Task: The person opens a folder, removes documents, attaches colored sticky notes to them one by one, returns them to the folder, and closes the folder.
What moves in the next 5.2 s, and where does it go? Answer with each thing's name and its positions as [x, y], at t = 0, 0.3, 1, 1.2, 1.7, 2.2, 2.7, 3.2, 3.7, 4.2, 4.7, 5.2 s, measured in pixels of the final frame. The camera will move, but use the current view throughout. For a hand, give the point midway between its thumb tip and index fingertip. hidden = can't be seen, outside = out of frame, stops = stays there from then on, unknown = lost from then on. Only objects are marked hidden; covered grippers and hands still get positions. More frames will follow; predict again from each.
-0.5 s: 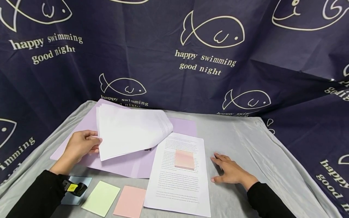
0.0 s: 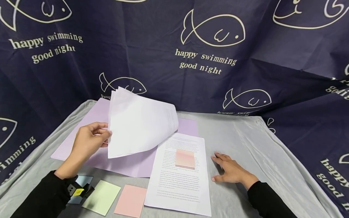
printed paper document with pink sticky notes: [167, 151] [168, 151] [173, 157] [175, 162] [179, 169] stops
left hand: [106, 130] [115, 131] [133, 145] [139, 153] [147, 169] [155, 183] [160, 196] [161, 208] [161, 207] [152, 179] [147, 175] [149, 180]

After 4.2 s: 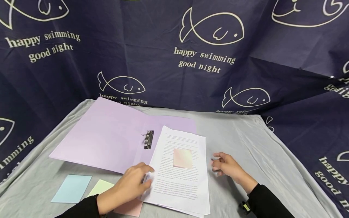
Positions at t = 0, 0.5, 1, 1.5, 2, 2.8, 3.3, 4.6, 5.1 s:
printed paper document with pink sticky notes: [179, 170] [179, 169] [180, 169] [180, 170] [180, 170] [180, 170] [180, 170] [176, 142] [176, 143]
left hand: [151, 178] [147, 175] [148, 179] [146, 160] [140, 135] [137, 129] [140, 122] stops
right hand: [211, 161] [207, 161] [204, 166] [205, 167] [204, 167] [204, 167] [204, 167] [196, 140] [195, 140]

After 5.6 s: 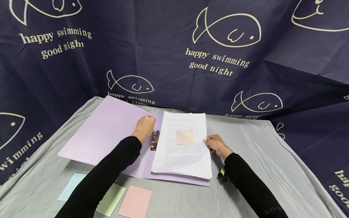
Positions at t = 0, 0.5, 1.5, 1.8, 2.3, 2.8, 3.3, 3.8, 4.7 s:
left hand: [148, 124] [148, 124] [148, 124] [148, 124] [147, 124] [146, 135] [148, 144] [149, 155] [147, 158]
right hand: [204, 144] [199, 144] [203, 150] [209, 162] [210, 166] stops

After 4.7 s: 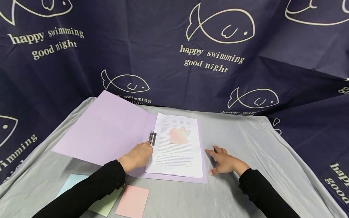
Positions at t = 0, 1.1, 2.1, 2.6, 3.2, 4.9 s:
lilac folder with metal clip: [132, 138] [132, 138] [132, 140] [133, 139] [133, 137] [138, 145]
left hand: [144, 157] [124, 127] [75, 128] [74, 127] [72, 123] [104, 120]

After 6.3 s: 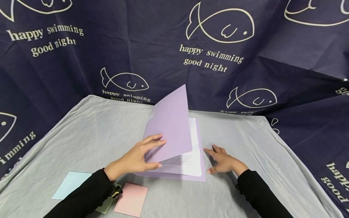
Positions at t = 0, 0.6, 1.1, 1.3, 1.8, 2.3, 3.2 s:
lilac folder with metal clip: [170, 134] [175, 139] [174, 143] stops
left hand: [161, 155] [169, 165] [171, 170] [170, 172] [169, 175] stops

